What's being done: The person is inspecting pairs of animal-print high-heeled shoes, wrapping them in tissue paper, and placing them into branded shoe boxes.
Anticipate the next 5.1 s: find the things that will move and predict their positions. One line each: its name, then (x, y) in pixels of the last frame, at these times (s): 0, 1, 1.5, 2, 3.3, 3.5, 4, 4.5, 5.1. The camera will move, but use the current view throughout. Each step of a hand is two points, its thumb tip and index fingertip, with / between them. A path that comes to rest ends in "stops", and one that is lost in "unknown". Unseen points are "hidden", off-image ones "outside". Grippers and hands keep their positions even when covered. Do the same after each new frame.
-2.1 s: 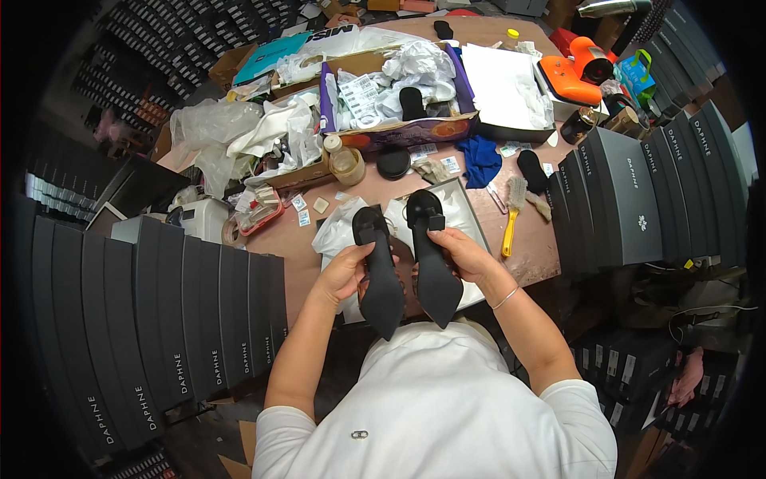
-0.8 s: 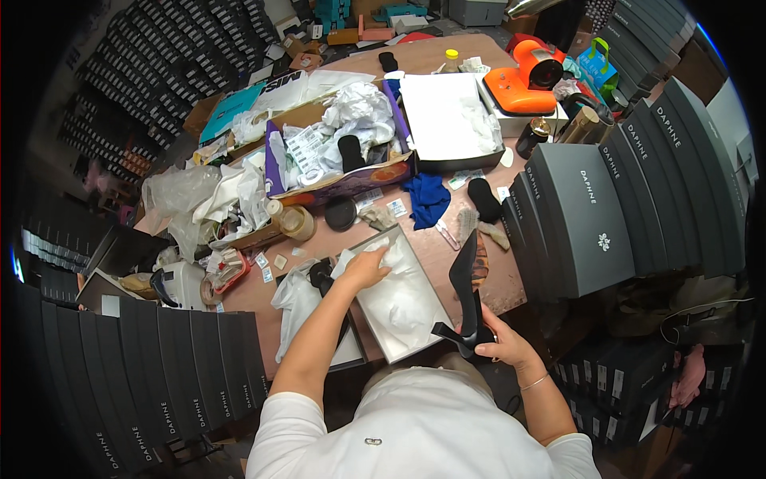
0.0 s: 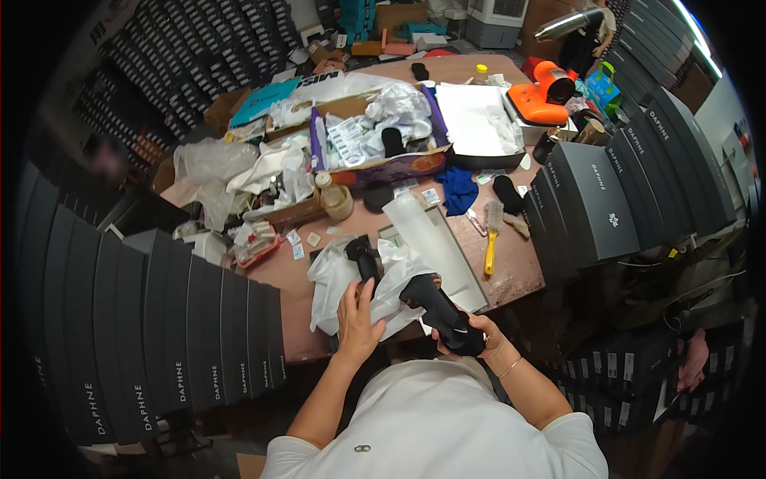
black animal-print high-heeled shoe: (443, 315) (478, 303) hidden hidden hidden hidden hidden hidden hidden
black animal-print high-heeled shoe: (365, 266) (365, 266) (365, 266) (365, 266) (365, 266) (365, 266) (365, 266) (365, 276) (420, 313)
white tissue shoe bag: (397, 285) (505, 303) (483, 304) (426, 286) (531, 244) (472, 234) (426, 271) (414, 275) (390, 251)
white foam divider strip: (413, 228) (413, 228) (413, 228) (413, 228) (395, 237) (398, 177) hidden hidden hidden
left hand: (377, 311)/(372, 288) (502, 340)/(520, 323) (481, 359)/(500, 343) (426, 369)/(426, 335) (428, 255)/(430, 251) (392, 185)/(395, 179) (436, 288)/(442, 285) (375, 291)/(362, 283) (402, 331)/(409, 319)
right hand: (477, 316)/(436, 307) (487, 305)/(469, 292) (458, 305)/(445, 287) (420, 306)/(420, 279) (526, 285)/(518, 272) (469, 287)/(462, 279) (446, 315)/(449, 287) (434, 298)/(436, 274) (443, 286)/(444, 276)

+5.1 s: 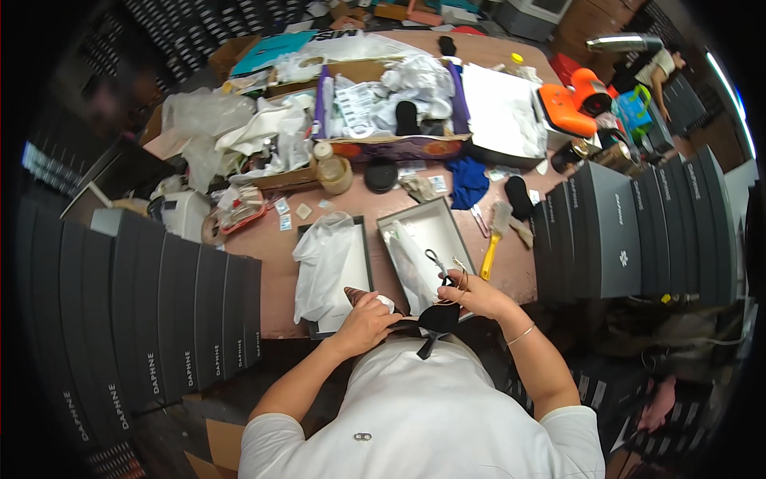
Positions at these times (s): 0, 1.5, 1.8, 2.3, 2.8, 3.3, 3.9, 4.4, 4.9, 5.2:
black animal-print high-heeled shoe: (413, 319) (441, 295) (424, 299) (394, 283) (397, 275) (411, 277) (446, 280) hidden hidden hidden
white tissue shoe bag: (323, 269) (275, 196) (311, 251) (302, 246) (302, 254) (379, 217) (413, 229) (456, 261) (363, 277) (430, 293)
left hand: (389, 329)/(398, 318) (280, 195)/(275, 186) (332, 235)/(331, 233) (277, 267)/(274, 253) (326, 252)/(326, 239) (392, 258)/(388, 246) (411, 292)/(418, 279) (451, 356)/(470, 348) (362, 297)/(349, 271) (393, 280)/(373, 232)
right hand: (441, 291)/(441, 277) (504, 326)/(460, 298) (496, 304)/(438, 291) (454, 269)/(416, 273) (459, 266)/(428, 268) (416, 288)/(405, 264) (461, 260)/(444, 245) (455, 273)/(448, 251) (379, 329)/(373, 303) (470, 330)/(466, 284)

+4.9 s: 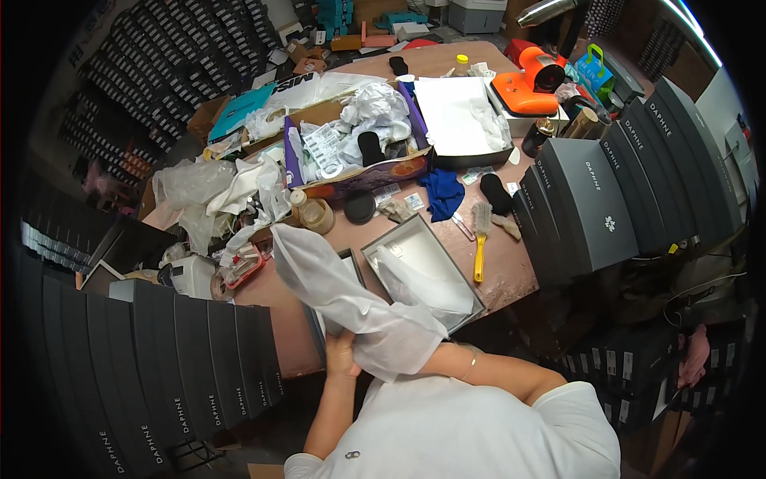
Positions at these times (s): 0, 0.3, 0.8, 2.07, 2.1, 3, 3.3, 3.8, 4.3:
white tissue shoe bag: (424, 287) (424, 287) hidden hidden hidden (423, 307) (423, 308) hidden hidden
white tissue shoe bag: (356, 305) (419, 307) (422, 275) (419, 288) (417, 287) (465, 277) (471, 273) (418, 284) (403, 288)
open gray shoe box: (423, 277) (423, 277) (423, 277) (413, 285) (411, 285) (405, 285) stops
left hand: (355, 323)/(342, 303) (381, 302)/(355, 263) (414, 265)/(386, 265) (407, 293)/(407, 280) (407, 293)/(407, 280) (413, 302)/(423, 293) (419, 297)/(426, 291) (413, 302)/(417, 286) (380, 326)/(374, 327)
right hand: (379, 349)/(370, 327) (463, 335)/(452, 292) (444, 269)/(435, 251) (410, 277)/(423, 244) (409, 276)/(424, 243) (485, 256)/(475, 243) (492, 255)/(482, 242) (403, 265)/(400, 258) (420, 302)/(413, 283)

